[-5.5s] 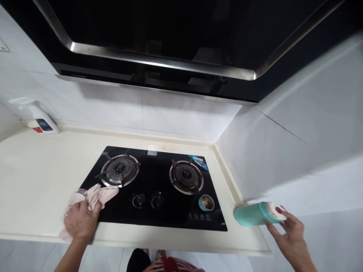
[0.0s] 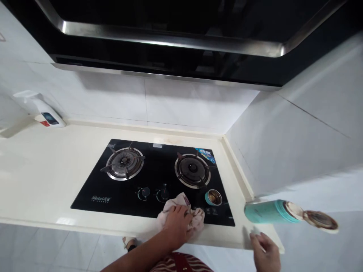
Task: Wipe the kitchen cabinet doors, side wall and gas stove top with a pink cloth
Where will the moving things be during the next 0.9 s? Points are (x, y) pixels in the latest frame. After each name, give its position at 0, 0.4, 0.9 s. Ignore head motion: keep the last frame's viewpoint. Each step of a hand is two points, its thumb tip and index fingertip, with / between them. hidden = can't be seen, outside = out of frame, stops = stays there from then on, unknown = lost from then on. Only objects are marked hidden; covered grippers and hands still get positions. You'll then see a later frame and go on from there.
pink cloth: (181, 212) (182, 194) (195, 203)
teal and steel thermos cap: (214, 197) (214, 197) (237, 217)
left hand: (194, 227)/(192, 215) (194, 206)/(192, 195) (208, 223)/(209, 209)

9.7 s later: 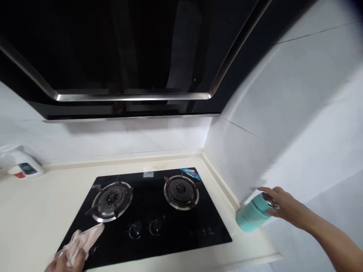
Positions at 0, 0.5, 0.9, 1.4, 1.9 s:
pink cloth: hidden (96, 259) (115, 254) (56, 260) (53, 240)
right hand: (267, 209)/(256, 192) (208, 231)/(201, 215) outside/(115, 259) (59, 269)/(49, 257) (77, 264)/(68, 255)

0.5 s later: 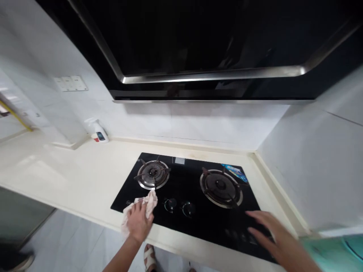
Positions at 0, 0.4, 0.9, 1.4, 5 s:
pink cloth: (141, 209) (153, 212) (116, 198) (114, 185) (89, 193)
left hand: (148, 212)/(147, 202) (158, 226)/(157, 206) (109, 205)/(106, 198) (106, 201)/(113, 194) (90, 194)/(89, 188)
right hand: (253, 234)/(247, 215) (157, 228)/(152, 215) (118, 204)/(113, 195) (127, 206)/(122, 198) unknown

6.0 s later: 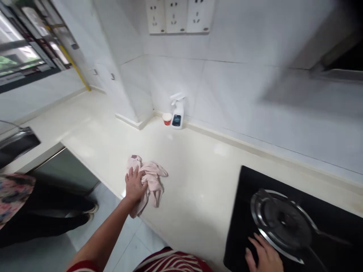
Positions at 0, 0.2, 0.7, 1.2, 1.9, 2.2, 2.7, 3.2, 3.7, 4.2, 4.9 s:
pink cloth: (146, 181) (174, 170) (245, 174) (236, 221) (279, 257) (259, 238) outside outside outside outside outside
left hand: (146, 182)/(145, 174) (174, 173)/(175, 163) (247, 185)/(248, 178) (229, 256)/(239, 236) (210, 211)/(214, 203) (210, 212)/(215, 202) (212, 211)/(215, 200) (209, 207)/(211, 195) (206, 206)/(209, 194) (206, 206)/(209, 194) (207, 209)/(213, 199)
right hand: (247, 250)/(246, 241) (246, 246)/(246, 237) (247, 244)/(245, 233) (246, 242)/(246, 227) (283, 271)/(290, 266) (243, 245)/(254, 238) outside outside outside outside (360, 260)/outside

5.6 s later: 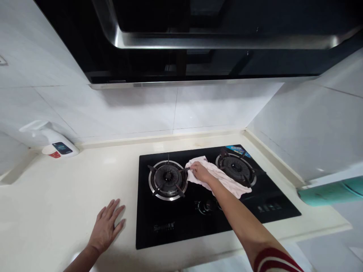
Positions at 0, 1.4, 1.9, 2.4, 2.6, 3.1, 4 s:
pink cloth: (217, 177) (220, 192) (219, 196) (222, 192) (218, 190) (217, 197) (238, 215)
left hand: (122, 219)/(124, 206) (165, 241)/(170, 223) stops
right hand: (190, 171)/(189, 170) (220, 220)/(212, 219) (213, 182)/(212, 185) (230, 185)/(229, 192) (211, 181)/(212, 185) (219, 215)/(213, 217) (258, 201)/(255, 195)

